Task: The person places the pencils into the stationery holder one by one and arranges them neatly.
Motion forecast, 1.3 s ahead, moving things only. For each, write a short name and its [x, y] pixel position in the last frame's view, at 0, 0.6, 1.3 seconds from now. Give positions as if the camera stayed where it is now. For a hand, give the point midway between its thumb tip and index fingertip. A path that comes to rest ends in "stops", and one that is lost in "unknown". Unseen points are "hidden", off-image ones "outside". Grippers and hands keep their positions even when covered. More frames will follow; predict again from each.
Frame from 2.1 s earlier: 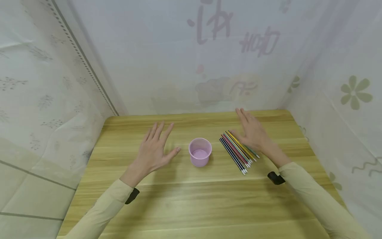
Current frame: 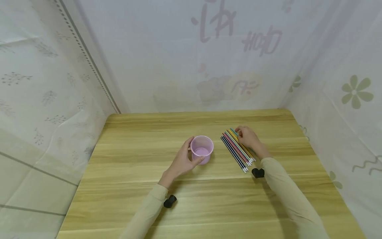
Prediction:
teal striped pencil: [245, 142] [241, 137] [229, 122]
right hand: [234, 134] [230, 127] [223, 110]

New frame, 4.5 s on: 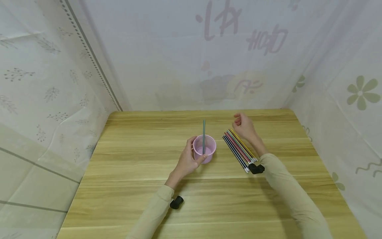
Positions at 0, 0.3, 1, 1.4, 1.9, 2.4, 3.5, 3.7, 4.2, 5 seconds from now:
yellow pencil: [244, 144] [244, 144] [244, 145] [244, 144] [244, 143] [243, 142] [217, 124] [212, 125] [207, 137] [205, 137]
right hand: [231, 120] [233, 125] [233, 132] [233, 132] [232, 132] [229, 130] [211, 110] [208, 110] [204, 123] [210, 126]

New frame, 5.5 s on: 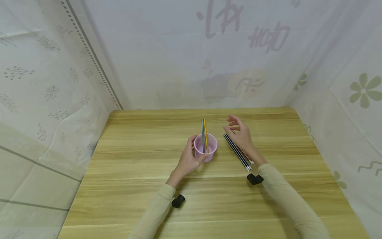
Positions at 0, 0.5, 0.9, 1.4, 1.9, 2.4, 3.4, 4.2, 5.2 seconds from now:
black pencil: [243, 144] [243, 144] [243, 144] [244, 143] [244, 144] [244, 139] [232, 129] [219, 122] [207, 135]
right hand: [223, 122] [230, 127] [231, 130] [231, 130] [232, 130] [231, 126] [219, 114] [218, 107] [203, 122]

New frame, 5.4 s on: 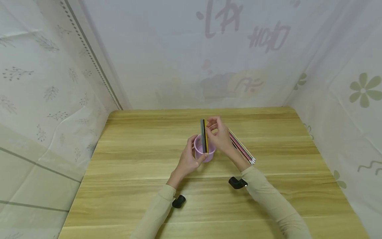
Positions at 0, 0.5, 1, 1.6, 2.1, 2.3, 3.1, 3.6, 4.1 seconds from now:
yellow pencil: [242, 145] [242, 145] [242, 145] [242, 145] [242, 145] [242, 145] [245, 144] [243, 143] [240, 136]
right hand: [203, 125] [212, 123] [223, 118] [230, 121] [233, 127] [232, 129] [232, 133] [231, 131] [227, 125]

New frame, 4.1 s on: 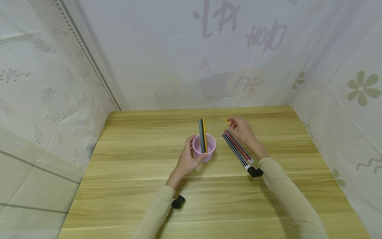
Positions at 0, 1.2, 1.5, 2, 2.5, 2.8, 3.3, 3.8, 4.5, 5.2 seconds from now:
yellow pencil: [239, 135] [221, 120] [215, 122] [210, 128] [208, 134] stops
right hand: [225, 124] [219, 103] [213, 105] [207, 113] [204, 120] [205, 122] [213, 119] [224, 119] [227, 126] [228, 132]

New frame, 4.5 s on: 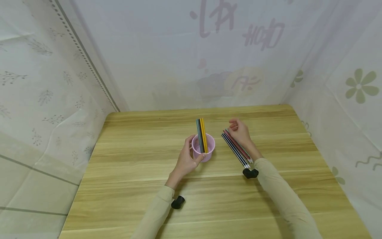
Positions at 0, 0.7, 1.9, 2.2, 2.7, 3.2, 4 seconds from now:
teal striped pencil: [239, 145] [239, 145] [240, 140] [236, 136] [223, 127] [215, 121] [202, 130]
right hand: [226, 125] [228, 131] [226, 126] [222, 121] [215, 110] [208, 105] [198, 118]

